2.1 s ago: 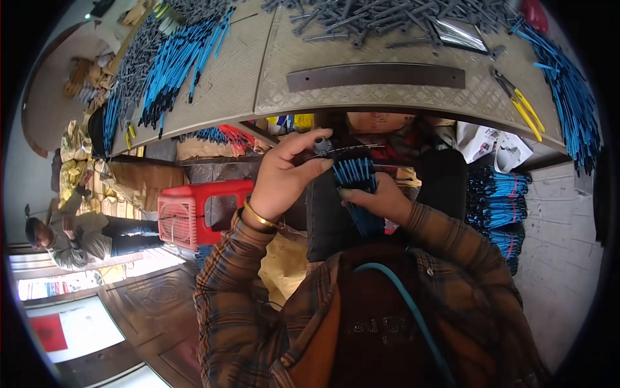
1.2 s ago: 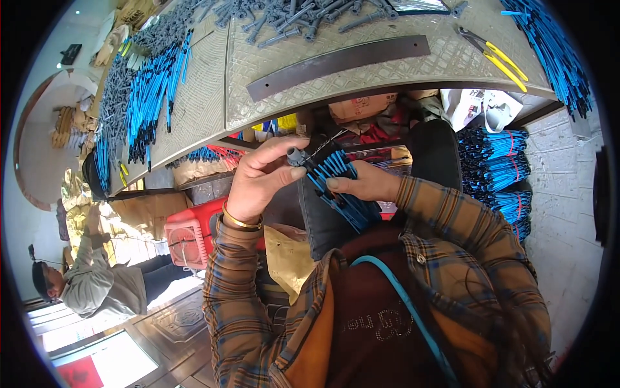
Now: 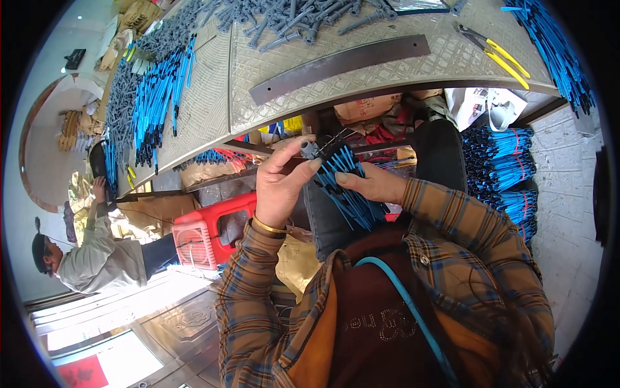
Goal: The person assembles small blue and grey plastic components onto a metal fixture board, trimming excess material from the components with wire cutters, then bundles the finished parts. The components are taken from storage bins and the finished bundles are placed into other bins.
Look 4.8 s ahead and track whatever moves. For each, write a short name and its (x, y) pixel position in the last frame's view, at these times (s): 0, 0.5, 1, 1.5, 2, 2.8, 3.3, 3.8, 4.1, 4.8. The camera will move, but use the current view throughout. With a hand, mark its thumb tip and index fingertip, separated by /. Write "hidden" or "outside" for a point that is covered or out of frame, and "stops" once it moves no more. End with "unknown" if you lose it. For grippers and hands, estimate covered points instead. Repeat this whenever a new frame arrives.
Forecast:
bundle of blue ribs with black tips: (350, 188) (358, 194) (354, 190) (344, 190) (357, 199) (369, 196) (348, 184) (360, 192) (367, 200) (358, 202)
grey plastic notched tube: (310, 149) (332, 156) (327, 154) (309, 150) (316, 161) (323, 159) (314, 156) (314, 156) (313, 159) (312, 162)
left hand: (315, 167)/(309, 140) (333, 166)/(331, 143) (330, 171)/(322, 150) (316, 164)/(317, 148) (322, 179)/(323, 156) (331, 177)/(337, 152) (325, 168)/(327, 150) (322, 166)/(320, 141) (337, 161)/(337, 151) (328, 161)/(335, 154)
right hand: (338, 178)/(333, 187) (361, 175)/(351, 173) (355, 178)/(353, 169) (339, 176)/(344, 157) (346, 177)/(340, 175) (353, 182)/(352, 186) (347, 183)/(353, 168) (349, 174)/(353, 176) (346, 177)/(340, 165) (358, 181)/(342, 163)

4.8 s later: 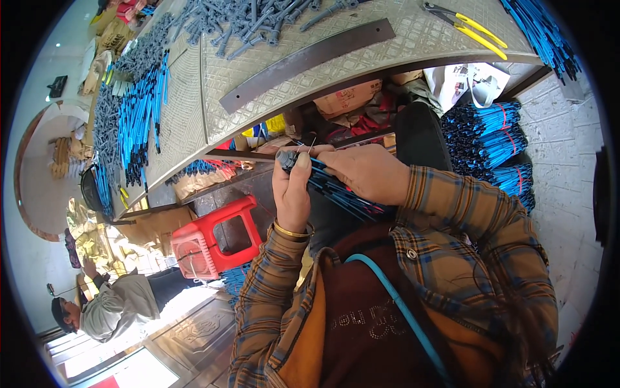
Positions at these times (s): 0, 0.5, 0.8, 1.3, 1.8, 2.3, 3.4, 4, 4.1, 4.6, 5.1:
bundle of blue ribs with black tips: (339, 194) (333, 195) (327, 197) (326, 206) (325, 208) (334, 185) (358, 193) (358, 196) (359, 197) (359, 197) (357, 189)
yellow-handled wire cutters: (467, 28) (467, 28) (467, 28) (467, 28) (467, 28) (467, 28) (381, 131) (383, 138) (388, 143) (397, 142) (410, 159)
grey plastic notched tube: (288, 159) (279, 164) (273, 170) (274, 185) (278, 191) (286, 163) (342, 171) (344, 168) (345, 169) (344, 169) (349, 175)
left hand: (303, 156)/(310, 148) (290, 165)/(306, 154) (282, 169)/(302, 160) (295, 177)/(299, 170) (302, 178)/(300, 178) (308, 151)/(305, 153) (364, 176)/(358, 172) (364, 177)/(356, 167) (363, 176)/(355, 167) (365, 177)/(360, 168) (366, 183)/(362, 175)
right hand: (338, 173)/(320, 156) (331, 177)/(325, 166) (327, 181)/(319, 170) (323, 189)/(314, 182) (326, 195)/(314, 186) (327, 172)/(313, 157) (417, 119)/(397, 110) (418, 128)/(399, 118) (430, 138)/(415, 130) (434, 144)/(422, 134) (434, 180)/(426, 163)

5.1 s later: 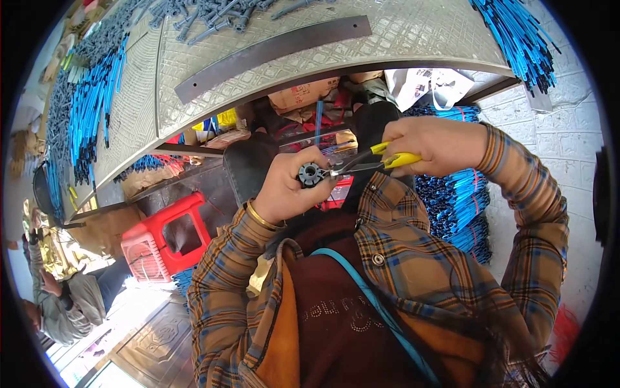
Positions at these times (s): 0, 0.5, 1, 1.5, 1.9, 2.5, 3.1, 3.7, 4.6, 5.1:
yellow-handled wire cutters: (376, 159) (373, 193) (376, 201) (368, 185) (369, 171) (374, 190) (368, 186) (364, 182) (362, 197) (365, 190)
left hand: (327, 183)/(323, 175) (326, 194)/(322, 180) (340, 212)/(324, 184) (336, 203)/(323, 176) (336, 192)/(328, 163) (339, 196)/(334, 170) (337, 195)/(332, 170) (328, 192)/(323, 162) (329, 211)/(330, 171) (331, 209)/(336, 179)
right hand: (399, 181)/(391, 163) (391, 196)/(398, 214) (402, 197)/(373, 206) (403, 215)/(376, 157) (395, 189)/(383, 166) (379, 214)/(358, 194) (398, 216)/(368, 183) (393, 203)/(375, 197) (383, 204)/(376, 219) (389, 196)/(390, 207)

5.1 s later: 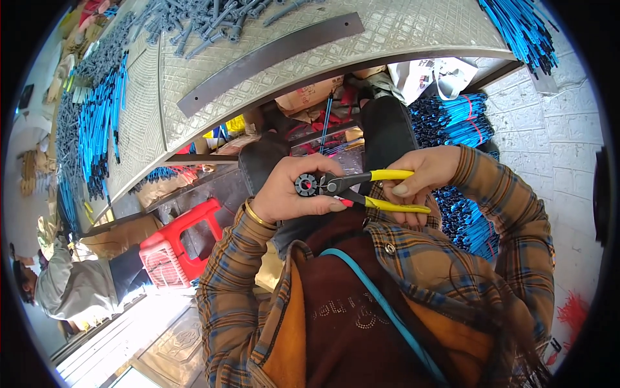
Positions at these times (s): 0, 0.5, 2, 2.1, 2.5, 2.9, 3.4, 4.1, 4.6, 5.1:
bundle of blue ribs with black tips: (314, 194) (314, 191) (295, 191) (299, 194) (299, 196) (304, 187) (303, 190) (309, 195) (311, 197) (307, 200)
yellow-handled wire cutters: (369, 189) (370, 192) (305, 150) (303, 154) (329, 155) (341, 164) (340, 166) (353, 151) (356, 153) (347, 172)
grey plastic notched tube: (307, 184) (307, 184) (243, 184) (248, 189) (249, 176) (271, 168) (270, 168) (274, 165) (283, 167) (293, 161)
left hand: (337, 210)/(340, 180) (339, 207)/(342, 178) (275, 196)/(279, 149) (292, 199)/(285, 165) (291, 185)/(283, 169) (309, 178)/(301, 146) (308, 178)/(296, 151) (309, 181)/(309, 153) (316, 185)/(316, 159) (321, 174)/(314, 163)
right hand: (395, 194)/(398, 205) (389, 197)/(396, 209) (307, 171)/(306, 161) (306, 174)/(305, 165) (346, 177)/(342, 171) (364, 181)/(359, 174) (358, 189)/(358, 175) (369, 171)/(367, 160) (379, 174)/(376, 161) (352, 192)/(347, 188)

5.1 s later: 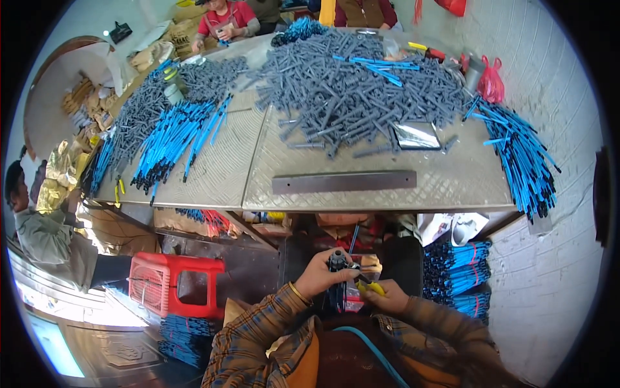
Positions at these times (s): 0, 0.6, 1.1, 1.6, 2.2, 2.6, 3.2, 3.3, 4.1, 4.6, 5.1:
bundle of blue ribs with black tips: (336, 291) (345, 289) (348, 291) (350, 286) (349, 296) (350, 287) (355, 295) (354, 296) (353, 289) (349, 280) (358, 281)
yellow-handled wire cutters: (367, 282) (386, 279) (402, 275) (385, 289) (385, 296) (385, 286) (385, 296) (389, 291) (386, 281) (382, 261) (387, 262)
grey plastic notched tube: (337, 260) (348, 259) (358, 260) (350, 257) (351, 269) (344, 259) (348, 267) (347, 266) (340, 257) (327, 249) (339, 249)
left hand: (354, 276)/(351, 267) (365, 279)/(368, 261) (371, 285)/(377, 264) (364, 280)/(369, 260) (361, 298)/(368, 272) (356, 292)/(364, 266) (360, 296)/(370, 271) (363, 297)/(370, 270) (360, 282)/(362, 266) (349, 272)/(358, 243) (362, 274)/(367, 243)
right hand: (367, 297)/(361, 295) (400, 301)/(391, 271) (411, 301)/(397, 274) (406, 301)/(382, 303) (399, 316)/(384, 293) (409, 315)/(385, 299) (399, 304)/(392, 315) (405, 297)/(400, 309) (390, 298)/(389, 304) (387, 283)/(387, 271) (396, 283)/(393, 271)

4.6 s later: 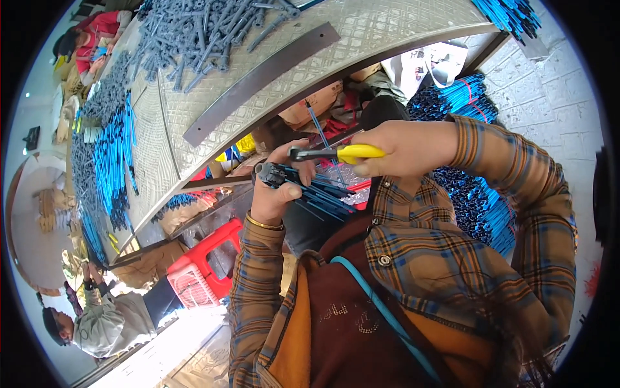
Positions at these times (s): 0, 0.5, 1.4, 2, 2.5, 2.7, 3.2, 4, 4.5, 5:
bundle of blue ribs with black tips: (315, 194) (327, 189) (283, 190) (307, 186) (310, 232) (301, 233) (302, 230) (310, 222) (325, 221) (296, 221)
yellow-handled wire cutters: (339, 153) (344, 153) (413, 13) stops
grey plastic notched tube: (268, 174) (284, 164) (215, 195) hidden hidden hidden hidden hidden hidden hidden
grey plastic notched tube: (196, 81) (196, 81) (196, 81) (196, 81) (196, 81) (196, 81) (196, 81) (196, 81) (210, 71) (277, 195)
left hand: (304, 187)/(305, 143) (324, 180)/(316, 137) (227, 183)/(227, 171) (255, 180)/(268, 173) (291, 230)/(304, 236) (286, 229)/(302, 232) (271, 220)/(292, 221) (288, 222)/(301, 209) (205, 76)/(204, 69) (274, 199)/(279, 186)
right hand: (360, 178)/(356, 160) (369, 176)/(362, 158) (370, 158)/(355, 136) (288, 200)/(263, 182) (334, 246)/(276, 207) (338, 238)/(275, 192) (324, 231)/(298, 205) (327, 226)/(320, 221) (330, 225)/(309, 218) (308, 225)/(286, 210)

